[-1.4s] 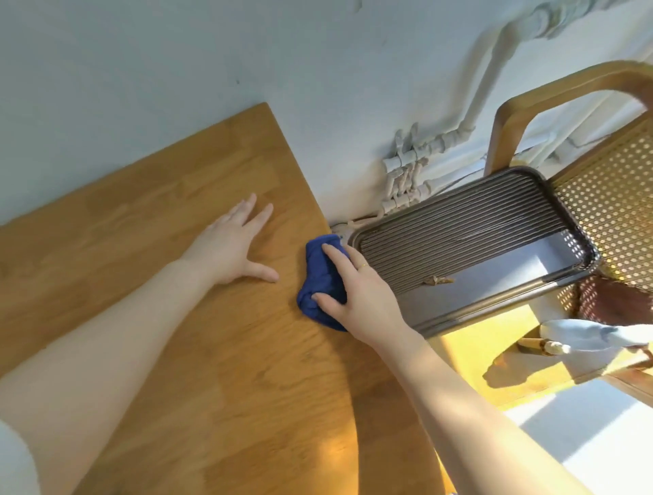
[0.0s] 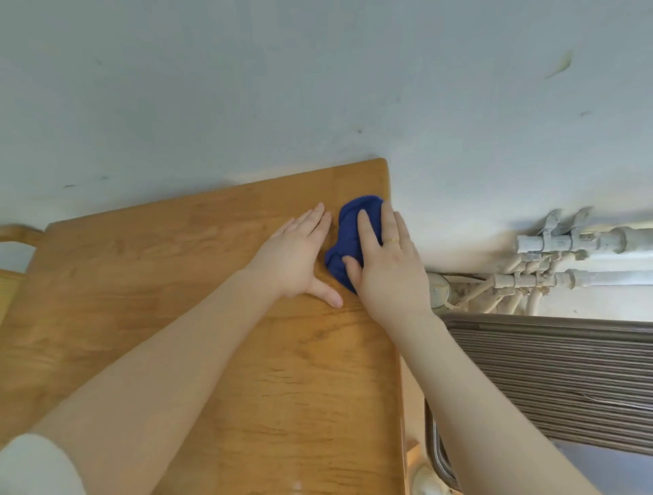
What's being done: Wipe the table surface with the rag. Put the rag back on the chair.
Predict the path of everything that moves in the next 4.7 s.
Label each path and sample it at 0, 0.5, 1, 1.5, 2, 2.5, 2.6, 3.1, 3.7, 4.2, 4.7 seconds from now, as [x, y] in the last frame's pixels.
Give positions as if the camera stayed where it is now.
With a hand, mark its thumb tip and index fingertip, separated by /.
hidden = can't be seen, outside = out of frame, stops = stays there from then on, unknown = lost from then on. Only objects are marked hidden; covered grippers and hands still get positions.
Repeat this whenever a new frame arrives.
blue rag: [355, 243] [362, 205] [363, 277] [368, 377] outside outside outside outside outside outside outside
left hand: [348, 304]/[330, 204] [348, 300]/[331, 203] [345, 297]/[329, 202] [345, 299]/[321, 224] outside outside outside outside outside outside outside
right hand: [348, 250]/[365, 206] [353, 210]/[372, 169] [352, 285]/[368, 231] [362, 383]/[377, 326] outside outside outside outside outside outside outside

